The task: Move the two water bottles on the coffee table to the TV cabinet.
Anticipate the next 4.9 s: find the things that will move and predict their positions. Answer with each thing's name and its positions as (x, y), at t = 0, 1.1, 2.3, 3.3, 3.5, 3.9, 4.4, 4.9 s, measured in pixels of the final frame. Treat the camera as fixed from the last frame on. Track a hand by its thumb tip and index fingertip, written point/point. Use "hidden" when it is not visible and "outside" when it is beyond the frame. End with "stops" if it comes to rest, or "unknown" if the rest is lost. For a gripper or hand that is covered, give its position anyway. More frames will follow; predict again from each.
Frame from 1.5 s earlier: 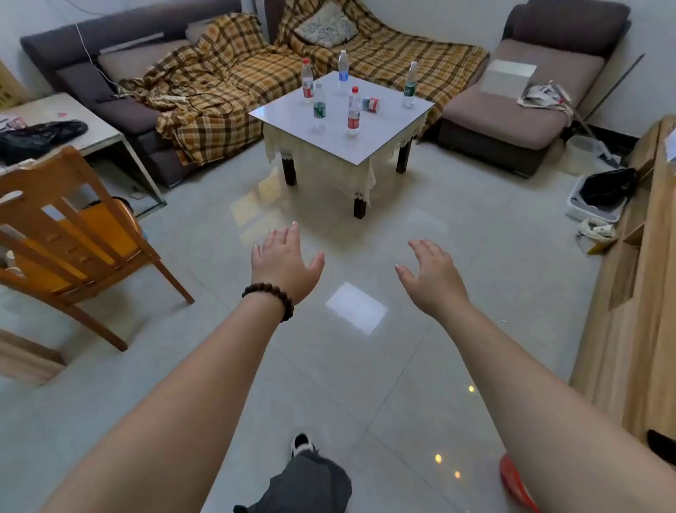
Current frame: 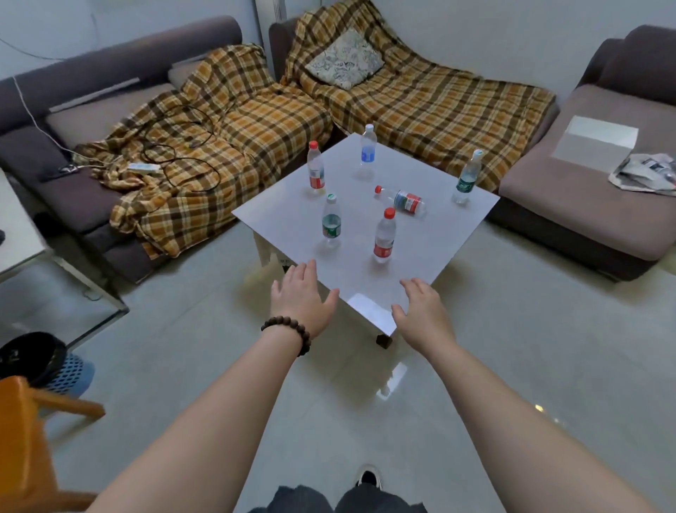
green-label water bottle with white cap: (332, 222) (332, 222) (371, 187) outside outside outside outside outside
red-label water bottle with red cap: (384, 237) (384, 237) (420, 226) outside outside outside outside hidden
left hand: (333, 284)/(310, 255) (336, 178)/(333, 168) (379, 182)/(373, 172) outside outside outside outside outside
right hand: (396, 302)/(404, 279) (378, 201)/(399, 193) (409, 207)/(427, 208) outside outside outside outside unknown

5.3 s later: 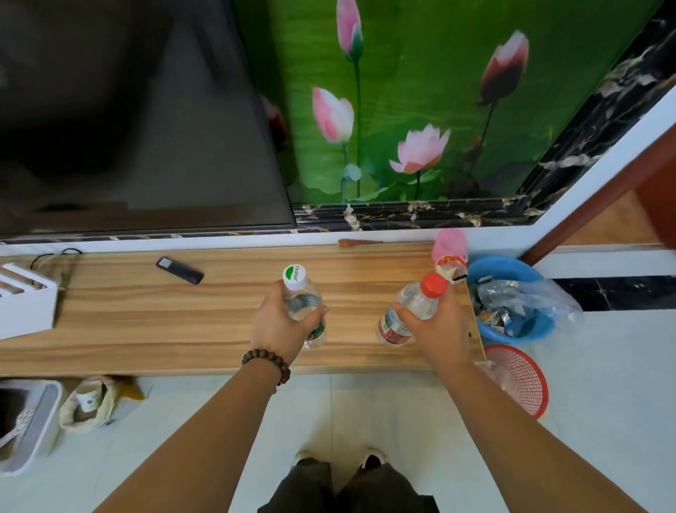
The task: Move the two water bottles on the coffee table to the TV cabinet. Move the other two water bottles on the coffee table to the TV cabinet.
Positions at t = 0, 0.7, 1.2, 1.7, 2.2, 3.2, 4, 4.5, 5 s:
green-label water bottle with white cap: (305, 307) (324, 255) (330, 254) (332, 249) (332, 247) (328, 247) (328, 247) hidden hidden
red-label water bottle with red cap: (411, 311) (362, 254) (357, 257) (359, 252) (356, 244) (352, 245) (352, 245) hidden hidden
left hand: (325, 306)/(296, 288) (337, 257)/(317, 240) (340, 259)/(320, 241) (340, 264)/(327, 249) (341, 262)/(328, 249) (293, 253)/(265, 227) (79, 441)/(11, 443) outside unknown
right hand: (393, 305)/(418, 287) (350, 252)/(363, 240) (344, 260)/(359, 238) (351, 271)/(363, 252) (349, 264)/(360, 247) (328, 255)/(338, 226) (151, 370)/(149, 323) outside unknown

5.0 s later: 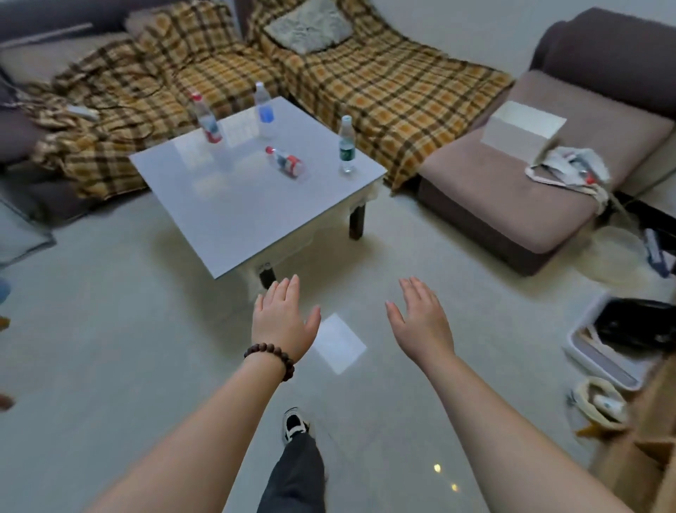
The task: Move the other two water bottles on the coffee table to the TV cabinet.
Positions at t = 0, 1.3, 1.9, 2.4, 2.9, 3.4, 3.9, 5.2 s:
red-label water bottle with red cap: (285, 162) (285, 162) (285, 162) (286, 158) (318, 119) (393, 64) (494, 105) outside
green-label water bottle with white cap: (346, 146) (346, 146) (346, 146) (345, 143) (362, 106) (435, 73) (518, 136) outside
left hand: (315, 302)/(293, 272) (314, 135)/(296, 130) (310, 142)/(289, 141) (302, 154)/(273, 152) (332, 122)/(310, 111) (404, 77)/(390, 59) (485, 122)/(495, 96) outside
right hand: (390, 299)/(404, 275) (362, 129)/(365, 124) (342, 138)/(355, 122) (335, 143)/(345, 134) (353, 104)/(364, 97) (423, 66)/(439, 60) (507, 115)/(538, 116) outside

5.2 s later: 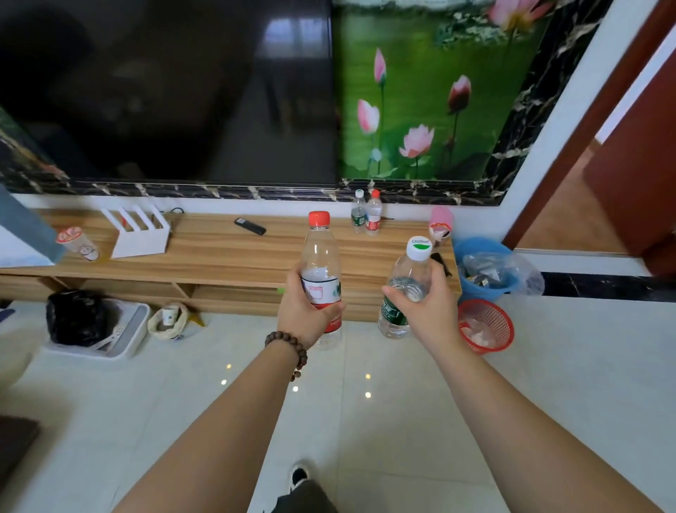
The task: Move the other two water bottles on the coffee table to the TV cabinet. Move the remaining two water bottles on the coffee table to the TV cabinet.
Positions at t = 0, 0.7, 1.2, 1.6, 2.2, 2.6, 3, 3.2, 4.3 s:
red-label water bottle with red cap: (321, 275) (353, 195) (356, 209) (350, 227) (356, 231) (355, 230) (357, 225) (357, 222) (357, 218)
green-label water bottle with white cap: (405, 289) (406, 199) (391, 214) (379, 225) (377, 228) (377, 229) (374, 224) stops
left hand: (345, 306)/(313, 267) (366, 211)/(349, 189) (367, 222)/(351, 203) (361, 240)/(347, 222) (367, 242)/(341, 223) (362, 245)/(350, 232) (363, 239)/(352, 228) (363, 237)/(351, 226) (337, 211)/(324, 206)
right hand: (381, 287)/(413, 260) (391, 197)/(412, 187) (379, 213)/(394, 205) (369, 226)/(381, 216) (367, 236)/(384, 216) (370, 242)/(381, 229) (368, 237)/(380, 225) (368, 236)/(379, 225) (365, 207)/(372, 202)

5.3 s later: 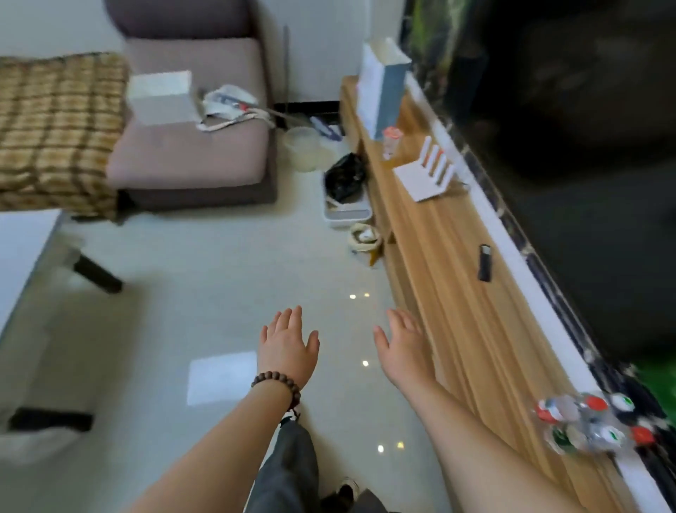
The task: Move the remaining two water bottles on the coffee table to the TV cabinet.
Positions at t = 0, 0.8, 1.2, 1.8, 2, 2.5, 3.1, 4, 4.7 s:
left hand: (313, 327)/(295, 303) outside outside outside outside outside outside outside outside
right hand: (376, 325)/(387, 316) outside outside outside outside outside outside outside outside

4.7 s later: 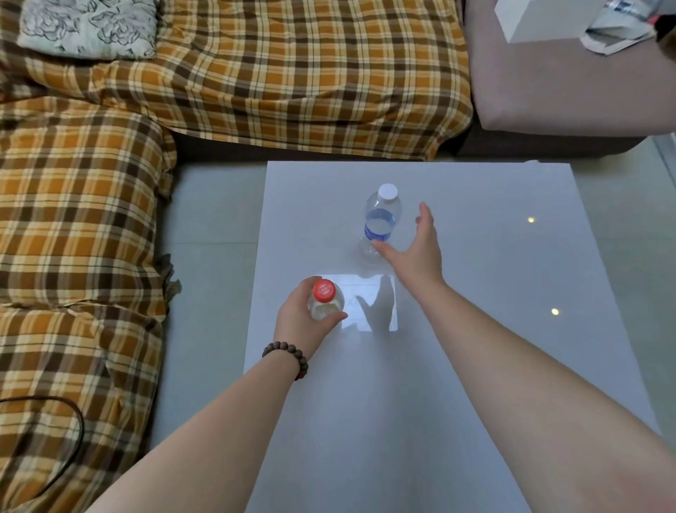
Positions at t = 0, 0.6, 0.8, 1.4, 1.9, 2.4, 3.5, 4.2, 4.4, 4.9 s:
red-label water bottle with red cap: (326, 300) (326, 310) (332, 317) (504, 413) outside outside outside outside outside outside
blue-label water bottle with white cap: (380, 221) (382, 233) (404, 266) (622, 503) outside outside outside outside outside outside
left hand: (344, 314)/(325, 282) (343, 317)/(325, 290) (352, 326)/(332, 298) (565, 467)/(521, 386) outside outside outside outside outside outside
right hand: (372, 241)/(420, 205) (368, 236)/(397, 204) (393, 267)/(426, 231) outside outside unknown

